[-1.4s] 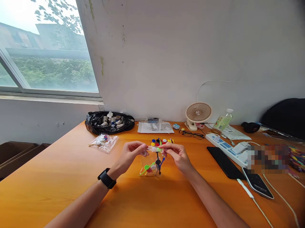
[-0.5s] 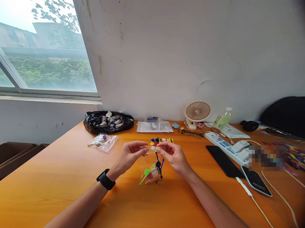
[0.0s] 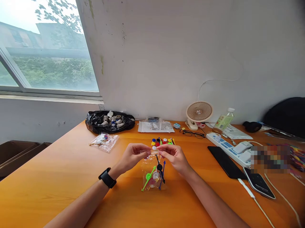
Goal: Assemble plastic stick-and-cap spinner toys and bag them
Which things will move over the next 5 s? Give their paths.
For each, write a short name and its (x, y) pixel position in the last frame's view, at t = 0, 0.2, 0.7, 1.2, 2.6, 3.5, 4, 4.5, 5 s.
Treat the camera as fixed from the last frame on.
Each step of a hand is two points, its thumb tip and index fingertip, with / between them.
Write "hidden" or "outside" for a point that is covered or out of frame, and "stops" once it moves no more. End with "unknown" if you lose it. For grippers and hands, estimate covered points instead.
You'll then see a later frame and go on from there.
clear bag of assembled spinners: (153, 173) (151, 171) (152, 174) (152, 169) (150, 167) (148, 175) (150, 175) (144, 162) (132, 142)
left hand: (151, 153)/(153, 152) (150, 151)/(151, 152) (151, 153)/(152, 153) (149, 151)/(149, 152) (151, 153)/(150, 152) (152, 158)/(148, 161) (148, 152)/(143, 161) (144, 145)/(142, 149) (130, 135)/(130, 136)
right hand: (159, 151)/(157, 150) (160, 151)/(158, 151) (157, 152)/(157, 152) (161, 151)/(158, 151) (159, 152)/(157, 151) (155, 158)/(161, 162) (160, 158)/(166, 162) (170, 141)/(170, 145) (174, 142)/(173, 142)

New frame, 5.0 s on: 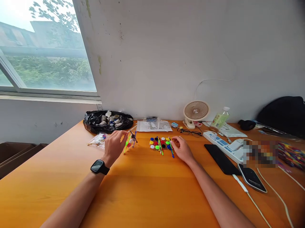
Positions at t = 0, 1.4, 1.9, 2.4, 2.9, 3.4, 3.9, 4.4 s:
clear bag of assembled spinners: (130, 141) (110, 139) stops
empty clear plastic bag: (157, 124) (157, 124) (157, 124) (149, 120) (124, 144) stops
green spinner cap: (157, 148) (157, 148) (157, 148) (157, 148) (157, 148) (157, 147) (157, 154) (154, 157)
left hand: (128, 134)/(128, 136) (139, 149)/(142, 141) (146, 155)/(148, 145) (139, 143)/(139, 133) (150, 157)/(154, 147) (153, 160)/(163, 146) (158, 161)/(162, 151) (155, 158)/(157, 157)
right hand: (171, 141)/(171, 141) (164, 144)/(163, 143) (160, 128)/(160, 127) (151, 122)/(150, 122) (163, 147)/(159, 146) (163, 150)/(158, 149) (162, 152)/(160, 152) (163, 153)/(161, 150)

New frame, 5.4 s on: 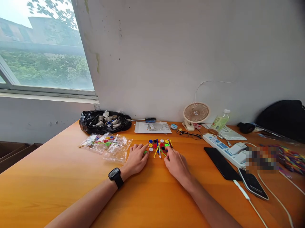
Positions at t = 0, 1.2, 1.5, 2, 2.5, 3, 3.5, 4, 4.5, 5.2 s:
green spinner cap: (146, 152) (150, 153) (153, 153) (153, 154) (152, 153) (153, 153) (152, 156) (152, 157) (153, 156) (152, 152)
green arrow stick: (167, 146) (160, 147) (154, 149) (150, 152) (151, 152) (152, 153) (151, 157) (151, 157) (153, 157) (152, 152)
left hand: (148, 152)/(151, 145) (153, 156)/(155, 153) (156, 155)/(157, 153) (155, 152)/(155, 152) (155, 154)/(155, 152) (155, 156)/(155, 151) (155, 159)/(156, 156) (153, 159)/(155, 157) (154, 156)/(155, 154) (153, 152)/(152, 150)
right hand: (169, 156)/(166, 151) (164, 148)/(168, 157) (159, 151)/(158, 156) (157, 155)/(153, 157) (156, 154)/(154, 157) (155, 155)/(155, 157) (157, 157)/(156, 159) (156, 157)/(155, 159) (157, 154)/(156, 156) (163, 148)/(164, 162)

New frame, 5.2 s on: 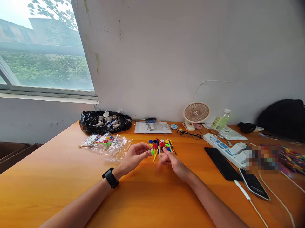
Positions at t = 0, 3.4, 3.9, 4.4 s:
green spinner cap: (152, 152) (143, 147) (146, 154) (152, 172)
green arrow stick: (152, 152) (143, 146) (146, 155) (155, 171)
left hand: (152, 152)/(151, 150) (142, 146)/(144, 144) (147, 148)/(150, 148) (160, 166)/(153, 173)

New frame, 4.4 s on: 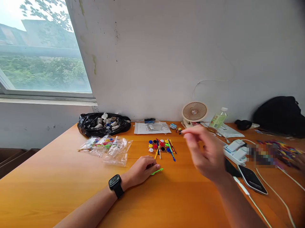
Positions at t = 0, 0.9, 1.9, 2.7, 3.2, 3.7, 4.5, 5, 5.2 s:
yellow spinner cap: (150, 146) (150, 146) (149, 153) (151, 154) (151, 152) (152, 150) (152, 151) (147, 145) (142, 140)
yellow arrow stick: (156, 153) (156, 158) (153, 148) (149, 153) (149, 152) (152, 151) (153, 151) (147, 145) (142, 140)
left hand: (160, 166)/(154, 174) (147, 155)/(155, 147) (155, 156)/(152, 152) (156, 156)/(155, 153) (153, 154)/(152, 151) (153, 154)/(151, 148) (151, 150)/(151, 150) (146, 144)/(148, 148) (141, 141)/(143, 143)
right hand: (184, 138)/(180, 137) (160, 156)/(156, 157) (160, 153)/(155, 149) (158, 158)/(153, 159) (157, 154)/(155, 155) (162, 147)/(158, 145) (161, 149)/(158, 146) (165, 144)/(166, 156) (163, 147)/(163, 154)

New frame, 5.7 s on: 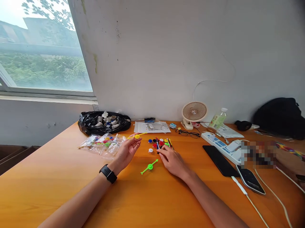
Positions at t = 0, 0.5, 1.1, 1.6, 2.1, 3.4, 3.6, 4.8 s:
yellow spinner cap: (137, 137) (142, 148) (146, 164) (147, 167) stops
yellow arrow stick: (138, 136) (145, 146) (146, 164) (148, 167) stops
blue arrow stick: (158, 146) (157, 146) (158, 146) (159, 156) (158, 158) (158, 142) (157, 143) (155, 143)
blue spinner cap: (150, 141) (150, 141) (150, 141) (150, 141) (150, 141) (150, 141) (150, 141) (147, 150)
left hand: (136, 138)/(137, 135) (147, 147)/(146, 146) (152, 170)/(157, 167) (150, 154)/(154, 154) (153, 159)/(156, 152) (154, 159)/(156, 157) (159, 178)/(162, 171) (149, 152)/(148, 150)
right hand: (161, 153)/(156, 152) (160, 155)/(157, 156) (159, 155)/(158, 157) (160, 155)/(156, 154) (160, 155)/(158, 157) (162, 148)/(160, 149) (164, 149)/(157, 149) (158, 148)/(157, 149)

